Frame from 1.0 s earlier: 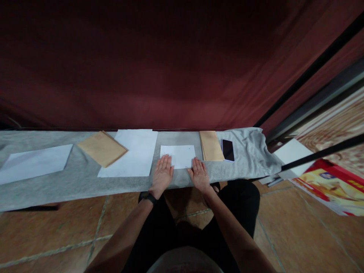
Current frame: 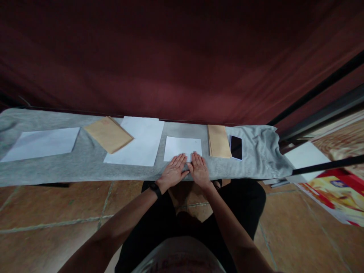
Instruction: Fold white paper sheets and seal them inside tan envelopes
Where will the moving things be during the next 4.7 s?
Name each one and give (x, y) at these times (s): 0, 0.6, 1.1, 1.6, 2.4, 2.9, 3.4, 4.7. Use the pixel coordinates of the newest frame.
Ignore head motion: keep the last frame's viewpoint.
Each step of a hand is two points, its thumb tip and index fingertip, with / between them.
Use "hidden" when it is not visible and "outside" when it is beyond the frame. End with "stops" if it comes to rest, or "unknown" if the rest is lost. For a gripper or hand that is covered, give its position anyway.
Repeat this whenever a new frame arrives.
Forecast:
left hand: (188, 171)/(187, 158) (176, 168)/(171, 155) (178, 162)/(177, 151) (179, 153)/(178, 143) (174, 150)/(170, 141) (182, 150)/(183, 141) (177, 147)/(173, 139) (177, 148)/(172, 139)
right hand: (188, 165)/(192, 154) (193, 165)/(198, 155) (192, 159)/(195, 151) (186, 154)/(189, 146) (194, 154)/(199, 147) (183, 149)/(185, 142) (188, 147)/(194, 141) (191, 155)/(196, 147)

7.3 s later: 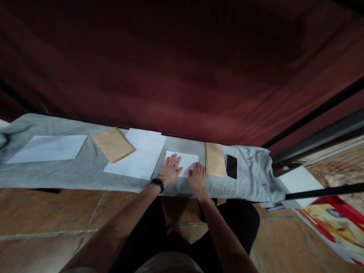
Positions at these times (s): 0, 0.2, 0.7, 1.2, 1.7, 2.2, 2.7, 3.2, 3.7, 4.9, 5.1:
right hand: (191, 170)/(195, 163) (184, 166)/(185, 159) (185, 164)/(187, 157) (187, 164)/(191, 157) (187, 164)/(192, 157) (187, 164)/(192, 157) (187, 164)/(192, 157) (187, 164)/(192, 157) (186, 163)/(190, 156) (192, 169)/(197, 162) (190, 173)/(195, 165)

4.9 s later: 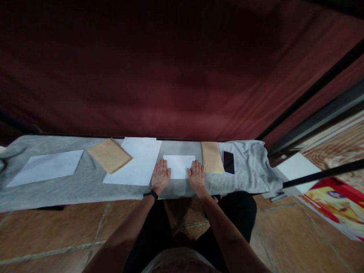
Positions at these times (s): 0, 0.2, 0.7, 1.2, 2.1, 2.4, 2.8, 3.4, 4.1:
left hand: (169, 170)/(165, 161) (172, 175)/(169, 165) (173, 185)/(171, 174) (168, 187)/(164, 176) (170, 186)/(168, 176) (176, 179)/(176, 169) (179, 173)/(179, 163) (178, 174)/(175, 163) (180, 165)/(178, 157)
right hand: (190, 170)/(195, 162) (189, 174)/(192, 165) (186, 184)/(188, 174) (193, 186)/(196, 176) (192, 188)/(194, 178) (188, 178)/(189, 171) (184, 173)/(187, 165) (185, 169)/(189, 161) (184, 166)/(188, 158)

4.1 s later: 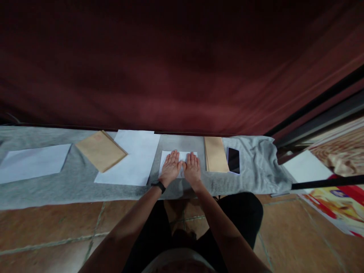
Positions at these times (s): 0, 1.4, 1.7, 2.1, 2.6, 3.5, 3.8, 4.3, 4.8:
folded white paper sheet: (179, 165) hidden (180, 165) (180, 154) (180, 158) (180, 164) stops
right hand: (185, 163)/(189, 155) (177, 182)/(180, 170) (176, 182)/(179, 169) (186, 164)/(181, 159) (192, 174)/(184, 178) (187, 180)/(191, 169) (192, 181)/(196, 170) (193, 180)/(196, 170) (179, 170)/(179, 161)

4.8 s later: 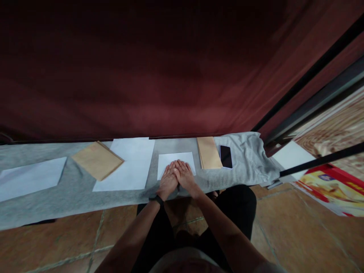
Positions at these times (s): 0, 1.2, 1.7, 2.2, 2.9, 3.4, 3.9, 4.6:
left hand: (176, 176)/(179, 165) (178, 166)/(176, 157) (173, 164)/(173, 156) (173, 164)/(174, 156) (168, 161)/(164, 155) (182, 164)/(180, 157) (180, 165)/(180, 157) (181, 186)/(183, 175)
right hand: (175, 171)/(174, 162) (185, 169)/(189, 160) (184, 167)/(187, 159) (177, 162)/(179, 155) (183, 161)/(190, 154) (186, 162)/(190, 154) stops

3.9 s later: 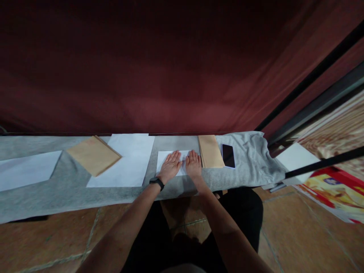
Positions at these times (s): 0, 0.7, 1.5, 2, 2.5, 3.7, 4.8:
left hand: (181, 163)/(180, 154) (181, 185)/(183, 173) (180, 190)/(182, 177) (179, 187)/(183, 176) (191, 168)/(194, 161) (189, 184)/(193, 172) (169, 190)/(170, 177)
right hand: (188, 159)/(190, 152) (186, 159)/(188, 153) (177, 159)/(175, 152) (187, 184)/(184, 172) (189, 184)/(186, 174) (194, 180)/(190, 176) (162, 169)/(158, 164)

